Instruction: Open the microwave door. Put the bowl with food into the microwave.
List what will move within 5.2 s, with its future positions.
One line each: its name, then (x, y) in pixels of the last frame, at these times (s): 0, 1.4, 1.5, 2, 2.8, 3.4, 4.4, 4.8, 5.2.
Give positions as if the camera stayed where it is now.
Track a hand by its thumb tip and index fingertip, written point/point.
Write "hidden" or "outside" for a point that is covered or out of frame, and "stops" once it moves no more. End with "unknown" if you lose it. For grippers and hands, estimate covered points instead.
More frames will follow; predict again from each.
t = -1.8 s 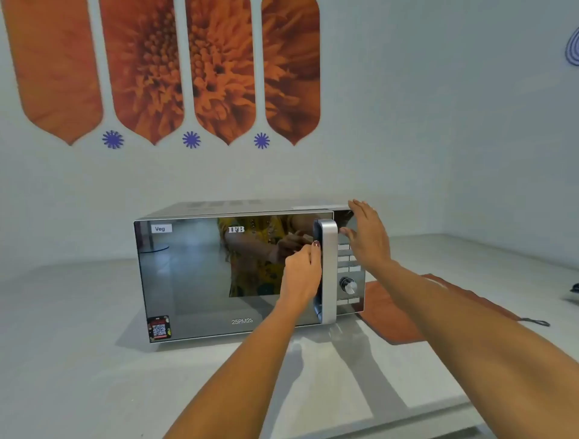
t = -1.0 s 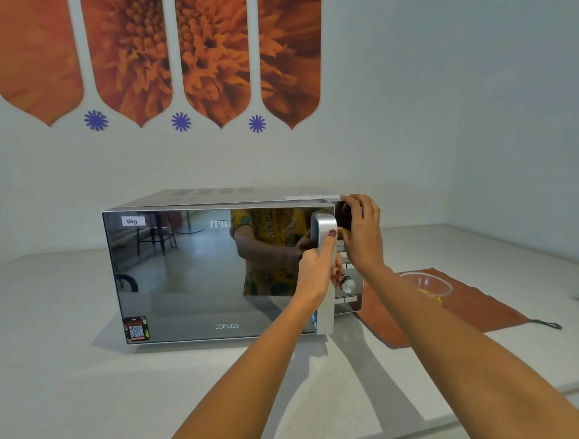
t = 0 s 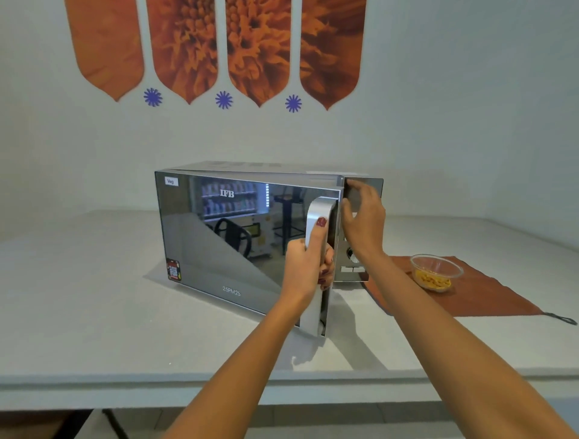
mirrored microwave door: (240, 246) (107, 296) (98, 298) (105, 291) (106, 265) stops
left hand: (326, 219)/(329, 264) outside outside outside (72, 264)/(117, 258) (317, 264)/(323, 256) (424, 283)/(409, 255) (428, 276)/(414, 256) (430, 281)/(423, 263)
right hand: (346, 198)/(351, 181) (38, 245)/(18, 192) (17, 251)/outside (9, 255)/outside (170, 227)/(154, 200) (366, 241)/(358, 227) (432, 281)/(456, 267) (429, 283)/(450, 269) (461, 264)/(447, 265)

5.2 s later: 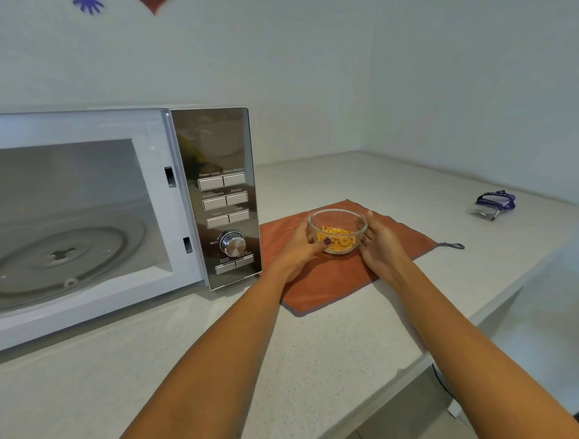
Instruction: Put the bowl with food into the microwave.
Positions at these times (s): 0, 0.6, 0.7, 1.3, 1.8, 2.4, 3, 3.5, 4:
glass bowl with yellow food: (337, 232) (338, 240) (339, 243) (265, 287) (90, 306) (30, 258) (35, 231) (39, 234) (43, 239)
left hand: (334, 245)/(322, 222) (334, 254)/(313, 223) (332, 261)/(311, 225) (260, 308)/(236, 251) (82, 332)/(60, 270) (20, 279)/(2, 245) (21, 248)/(8, 217) (27, 255)/(15, 224) (31, 257)/(25, 229)
right hand: (364, 215)/(349, 219) (362, 229)/(360, 221) (362, 232)/(363, 222) (304, 261)/(306, 242) (123, 276)/(144, 254) (50, 225)/(67, 228) (57, 194)/(65, 203) (61, 201)/(74, 206) (62, 207)/(77, 211)

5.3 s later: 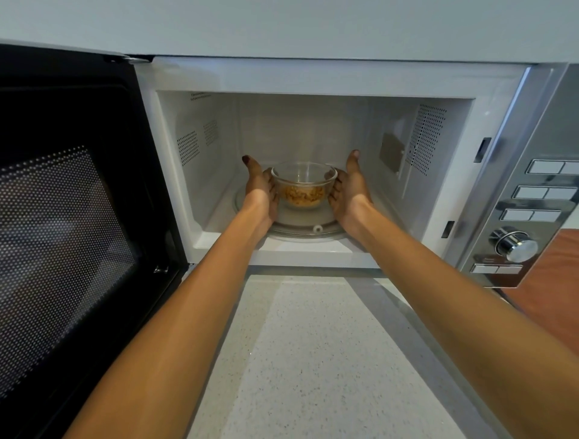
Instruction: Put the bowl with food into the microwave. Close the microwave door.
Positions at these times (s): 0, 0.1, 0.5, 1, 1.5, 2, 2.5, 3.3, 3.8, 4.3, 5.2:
mirrored microwave door: (72, 235) (72, 235) (72, 235) (72, 235) (72, 235) (72, 235) (72, 235) (138, 293) (275, 251) (270, 220) (284, 188)
left hand: (248, 154)/(275, 168) (248, 155)/(274, 169) (249, 156)/(277, 169) (259, 161)/(260, 168) (298, 190)/(293, 163) (182, 290)/(175, 155) unknown
right hand: (352, 152)/(322, 169) (351, 152)/(323, 170) (349, 152)/(325, 170) (350, 157)/(353, 148) (387, 202)/(377, 181) unknown

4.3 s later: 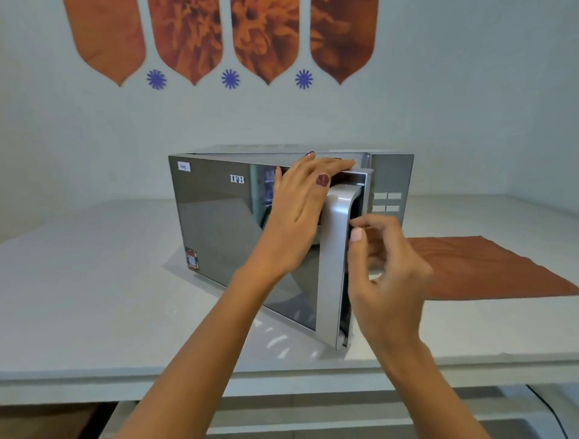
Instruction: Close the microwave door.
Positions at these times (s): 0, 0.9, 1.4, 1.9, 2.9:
mirrored microwave door: (253, 240) (267, 213) (264, 211) (263, 211) (268, 209)
left hand: (316, 175)/(347, 163) (341, 166)/(345, 137) (339, 160)/(339, 138) (337, 152)/(340, 143) (321, 177)/(330, 148)
right hand: (359, 229)/(353, 224) (370, 201)/(357, 207) (368, 196)/(354, 208) (365, 192)/(354, 202) (363, 193)/(356, 196)

